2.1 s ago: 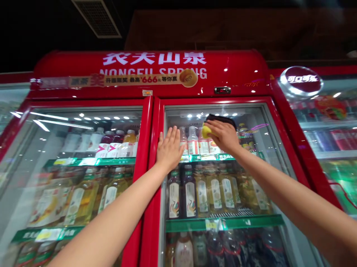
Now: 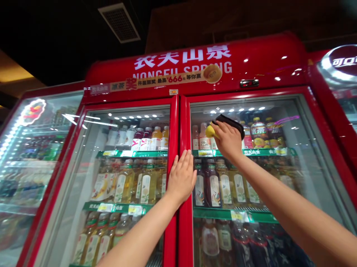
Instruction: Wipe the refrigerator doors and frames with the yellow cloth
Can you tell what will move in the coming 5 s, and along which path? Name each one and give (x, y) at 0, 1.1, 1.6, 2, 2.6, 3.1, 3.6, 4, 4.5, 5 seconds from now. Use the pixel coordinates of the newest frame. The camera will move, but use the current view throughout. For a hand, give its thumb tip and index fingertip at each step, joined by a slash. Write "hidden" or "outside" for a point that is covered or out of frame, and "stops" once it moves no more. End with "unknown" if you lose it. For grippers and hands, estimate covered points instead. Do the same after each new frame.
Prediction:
yellow and black cloth: (224, 128) (248, 153) (271, 140) (306, 144) (337, 145) outside (356, 183) (347, 202) (315, 193) (281, 193)
left hand: (195, 170)/(193, 155) (220, 167)/(219, 152) (252, 163)/(248, 147) (277, 166)/(272, 149) (304, 177)/(299, 158) (317, 202)/(308, 179) (298, 213)/(290, 190) (289, 221)/(281, 196) (259, 212)/(254, 190) (230, 211)/(227, 188)
right hand: (214, 137)/(210, 126) (240, 161)/(235, 145) (260, 147)/(256, 134) (293, 148)/(292, 134) (324, 152)/(317, 136) (348, 204)/(333, 183) (342, 195)/(328, 172) (331, 214)/(310, 194) (302, 208)/(287, 188) (267, 205)/(254, 189)

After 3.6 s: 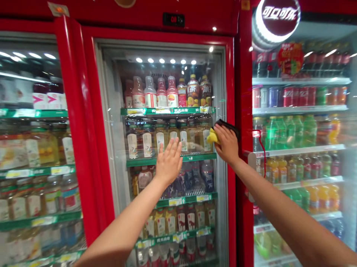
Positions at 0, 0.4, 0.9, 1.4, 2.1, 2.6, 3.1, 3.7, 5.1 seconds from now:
yellow and black cloth: (223, 134) (214, 147) (196, 144) (173, 146) (135, 135) (122, 136) (119, 151) (120, 155) (180, 146)
left hand: (182, 158)/(183, 143) (175, 164)/(176, 149) (155, 162)/(156, 146) (131, 164)/(131, 148) (114, 174)/(114, 157) (100, 183)/(102, 164) (93, 196)/(95, 176) (96, 197)/(96, 176) (154, 169)/(145, 153)
right hand: (214, 143)/(211, 128) (205, 156)/(197, 145) (187, 155)/(179, 142) (163, 156)/(154, 146) (127, 145)/(119, 132) (114, 144)/(101, 135) (111, 160)/(99, 152) (111, 166)/(99, 155) (175, 156)/(171, 140)

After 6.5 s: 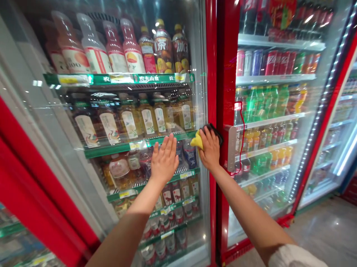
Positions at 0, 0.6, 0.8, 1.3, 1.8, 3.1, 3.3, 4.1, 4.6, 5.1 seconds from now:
yellow and black cloth: (206, 138) (203, 153) (192, 171) (182, 174) (165, 180) (100, 186) (102, 209) (79, 201) (59, 188) outside
left hand: (177, 156)/(176, 139) (172, 175)/(164, 158) (170, 180)/(164, 163) (153, 196)/(146, 175) (134, 203)/(126, 181) (77, 245)/(73, 220) (64, 255)/(55, 231) outside/(36, 250) unknown
right hand: (201, 147)/(199, 131) (197, 164)/(201, 146) (191, 180)/(184, 163) (179, 185)/(170, 170) (163, 193)/(150, 178) (95, 201)/(78, 185) (98, 220)/(75, 213) (71, 215)/(50, 205) (55, 199)/(26, 190) outside

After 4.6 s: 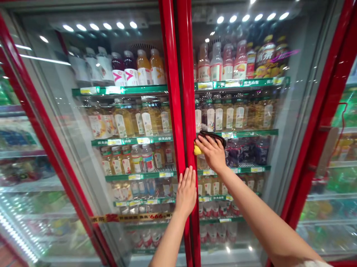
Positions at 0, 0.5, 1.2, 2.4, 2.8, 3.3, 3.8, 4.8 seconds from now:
yellow and black cloth: (209, 143) (196, 125) (188, 47) (198, 133) (202, 164) (207, 186) (210, 186) (241, 175)
right hand: (205, 149)/(195, 141) (191, 134)/(181, 125) (181, 57)/(169, 43) (193, 142)/(183, 135) (196, 173)/(187, 168) (204, 194)/(193, 191) (205, 191)/(197, 185) (238, 184)/(232, 169)

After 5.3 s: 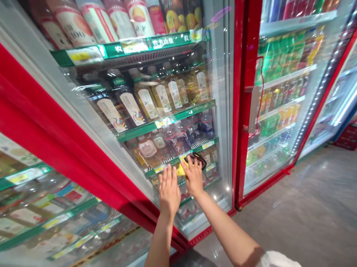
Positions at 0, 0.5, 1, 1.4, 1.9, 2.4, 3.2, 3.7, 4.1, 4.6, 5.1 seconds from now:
yellow and black cloth: (191, 165) (202, 157) (218, 147) (226, 147) (231, 151) (231, 156) (233, 155) (233, 159) (224, 166) (213, 175) (199, 184)
left hand: (174, 183)/(175, 168) (181, 177)/(180, 162) (183, 173)/(181, 158) (185, 175)/(182, 160) (186, 177)/(182, 161) (184, 175)/(181, 164) (205, 180)/(206, 177) (208, 179)/(206, 172) (205, 181)/(203, 174) (200, 193)/(198, 183) (184, 204)/(181, 195)
right hand: (188, 176)/(181, 162) (198, 166)/(198, 151) (216, 156)/(216, 140) (224, 153)/(228, 138) (231, 150)/(238, 138) (228, 158)/(232, 146) (229, 157)/(232, 149) (229, 161)/(227, 156) (220, 170)/(216, 167) (210, 180)/(203, 179) (197, 188)/(190, 187)

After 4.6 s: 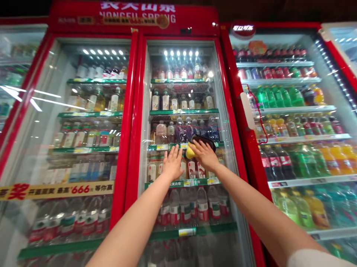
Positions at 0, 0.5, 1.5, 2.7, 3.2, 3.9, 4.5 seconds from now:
yellow and black cloth: (200, 148) (184, 148) (173, 151) (156, 158) (149, 178) (150, 171) (150, 223)
left hand: (183, 169)/(183, 149) (162, 177)/(164, 154) (155, 175)/(150, 155) (139, 186)/(132, 164) (135, 199)/(130, 175) (134, 211)/(131, 184) (128, 226)/(133, 198)
right hand: (197, 155)/(189, 145) (181, 156)/(173, 146) (168, 159)/(163, 148) (152, 167)/(143, 162) (145, 185)/(135, 181) (147, 180)/(136, 175) (146, 237)/(132, 234)

